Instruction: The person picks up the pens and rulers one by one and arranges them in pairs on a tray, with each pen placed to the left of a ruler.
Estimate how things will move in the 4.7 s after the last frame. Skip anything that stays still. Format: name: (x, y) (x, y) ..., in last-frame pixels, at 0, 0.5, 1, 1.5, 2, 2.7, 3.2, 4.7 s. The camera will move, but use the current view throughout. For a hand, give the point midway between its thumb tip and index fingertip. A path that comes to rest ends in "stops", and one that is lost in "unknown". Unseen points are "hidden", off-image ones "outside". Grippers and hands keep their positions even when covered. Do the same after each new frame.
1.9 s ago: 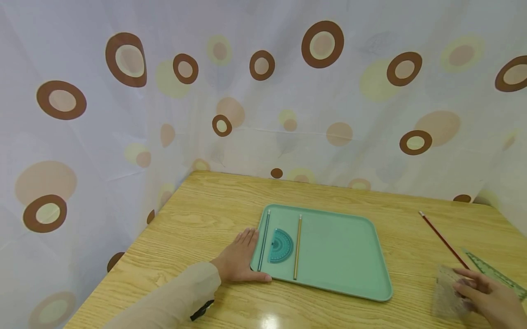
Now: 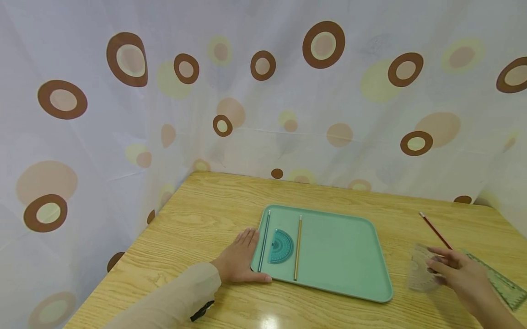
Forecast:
clear gray protractor: (423, 269) (417, 265) (413, 264) (405, 261) (396, 259) (383, 258) (376, 258) (354, 256)
right hand: (425, 251) (418, 247) (413, 246) (406, 244) (396, 242) (384, 241) (378, 241) (360, 241)

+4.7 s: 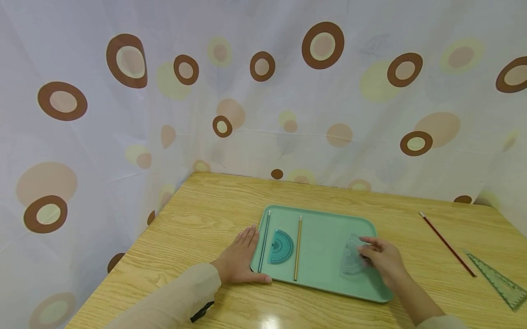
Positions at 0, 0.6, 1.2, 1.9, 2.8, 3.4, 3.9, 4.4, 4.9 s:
clear gray protractor: (354, 256) (344, 254) (336, 252) (324, 250) (316, 249) (314, 249) stops
right hand: (360, 241) (351, 239) (343, 238) (332, 235) (324, 235) (323, 236) (323, 236) (324, 235) (329, 231)

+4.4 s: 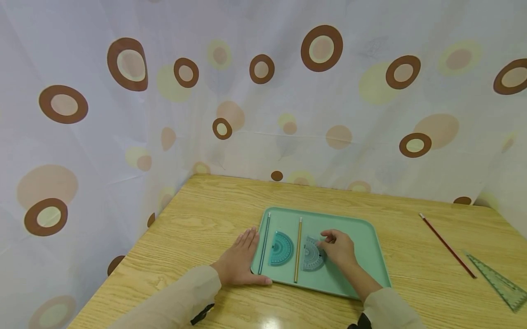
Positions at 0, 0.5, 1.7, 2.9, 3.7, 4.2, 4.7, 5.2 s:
right hand: (324, 237) (329, 233) (343, 228) (363, 230) (381, 233) (391, 234) (403, 233) (414, 234)

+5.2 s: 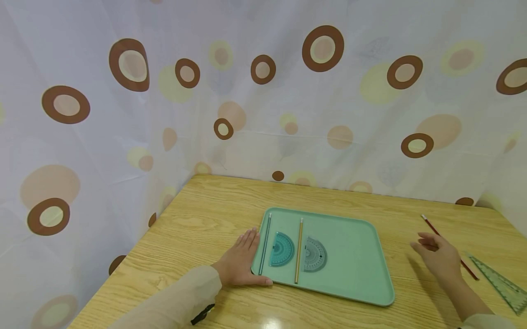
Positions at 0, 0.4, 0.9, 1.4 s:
right hand: (415, 235) (422, 235) (432, 236) (440, 237)

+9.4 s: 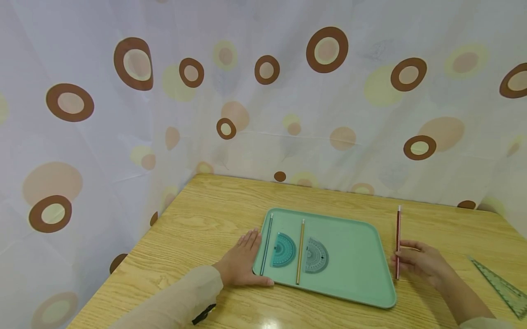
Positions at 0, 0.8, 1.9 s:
red pencil: (398, 243) (384, 243) (368, 248)
right hand: (394, 244) (382, 240) (369, 244)

